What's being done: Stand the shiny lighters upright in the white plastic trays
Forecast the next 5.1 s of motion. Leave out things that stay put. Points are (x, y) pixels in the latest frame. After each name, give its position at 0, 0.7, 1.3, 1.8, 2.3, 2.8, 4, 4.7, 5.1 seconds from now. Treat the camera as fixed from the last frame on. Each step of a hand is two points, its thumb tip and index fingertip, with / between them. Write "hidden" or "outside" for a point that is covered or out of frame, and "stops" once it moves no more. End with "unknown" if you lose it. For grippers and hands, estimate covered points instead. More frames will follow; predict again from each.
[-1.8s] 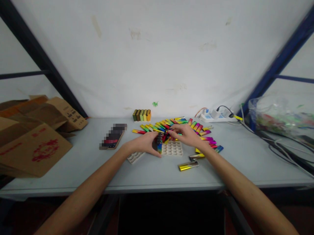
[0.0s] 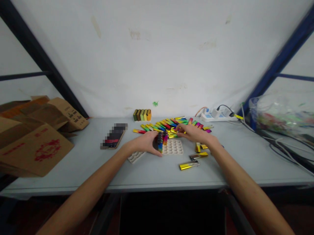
gold metallic lighter: (179, 131) (175, 129) (176, 126) (178, 127) (172, 134) (167, 140) stops
gold and silver lighter: (189, 165) (189, 165) (189, 165) (189, 165) (189, 165) (189, 165) (189, 165) (182, 136) (180, 129)
right hand: (177, 134)/(176, 132) (173, 125)/(178, 131) (172, 122)/(182, 130) (172, 125)/(181, 131) (169, 129)/(173, 132) (167, 140)/(170, 138) (178, 157)/(179, 154) (182, 139)/(179, 136) (176, 124)/(178, 130)

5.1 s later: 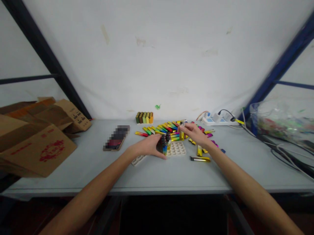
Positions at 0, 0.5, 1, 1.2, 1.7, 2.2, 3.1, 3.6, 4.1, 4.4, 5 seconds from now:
gold and silver lighter: (182, 133) (181, 133) (180, 134) (179, 133) (173, 143) (170, 146) stops
gold and silver lighter: (200, 159) (200, 159) (200, 159) (200, 159) (200, 159) (200, 159) (200, 159) (186, 142) (183, 134) (182, 136) (180, 136)
right hand: (179, 128)/(180, 133) (177, 130)/(182, 138) (176, 132)/(183, 141) (175, 131)/(181, 138) (171, 140)/(176, 142) (170, 147)/(173, 142) (197, 162)/(196, 156) (187, 139)/(184, 137) (177, 134)/(176, 133) (177, 135)/(184, 141) (175, 135)/(177, 138)

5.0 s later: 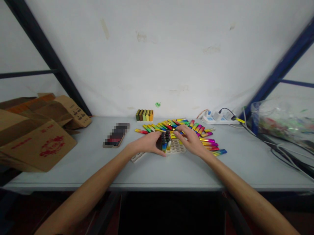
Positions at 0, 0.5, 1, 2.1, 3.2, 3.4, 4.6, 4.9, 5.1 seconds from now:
gold and silver lighter: (180, 134) (170, 146) (168, 146) stops
blue rainbow lighter: hidden hidden hidden (175, 133) (181, 126) (180, 130) (182, 132) (181, 131) (179, 130)
right hand: (175, 133)/(177, 136) (170, 146)/(173, 145) (168, 149)/(174, 148) (173, 140)/(173, 137) (174, 128)/(176, 130) (176, 125)/(179, 132) (179, 127)/(181, 133) (181, 121)/(177, 133) (178, 123)/(177, 132)

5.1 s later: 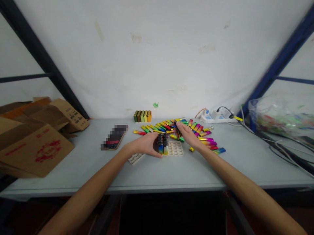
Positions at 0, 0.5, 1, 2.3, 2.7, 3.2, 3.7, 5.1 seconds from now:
blue rainbow lighter: (178, 130) (170, 137) (170, 138) (170, 138) (170, 138) (170, 138) (170, 138) hidden
gold metallic lighter: hidden hidden hidden (184, 132) (184, 129) (186, 129) (179, 131) (170, 141)
right hand: (176, 123)/(175, 132) (169, 136)/(174, 138) (172, 144)/(172, 142) (181, 127)/(188, 131) (181, 123)/(182, 129) (183, 122)/(187, 131) (180, 122)/(177, 131) (180, 132)/(179, 129)

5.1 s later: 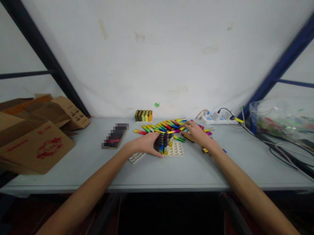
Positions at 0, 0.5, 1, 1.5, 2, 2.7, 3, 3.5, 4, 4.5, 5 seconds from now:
green rainbow lighter: (179, 138) (180, 138) (179, 133) (182, 130) (183, 132) (184, 130) (184, 130) (177, 134) (172, 142) stops
right hand: (181, 132)/(179, 129) (177, 137)/(178, 136) (177, 129)/(182, 134) (179, 125)/(184, 134) (177, 129)/(185, 136) (177, 128)/(184, 135) (177, 128)/(182, 135) (177, 129)/(181, 133) (174, 144)/(176, 141) (171, 145)/(176, 144) (185, 139)/(186, 135)

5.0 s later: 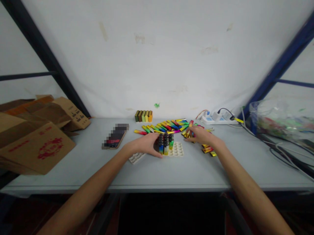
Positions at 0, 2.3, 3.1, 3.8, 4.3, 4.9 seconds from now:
yellow-gold metallic lighter: (187, 134) (181, 132) (182, 132) (182, 131) (175, 145) (173, 146)
right hand: (185, 140)/(186, 135) (176, 128)/(179, 135) (176, 128)/(184, 136) (178, 126)/(181, 130) (175, 145)/(177, 141) (173, 147)/(179, 146)

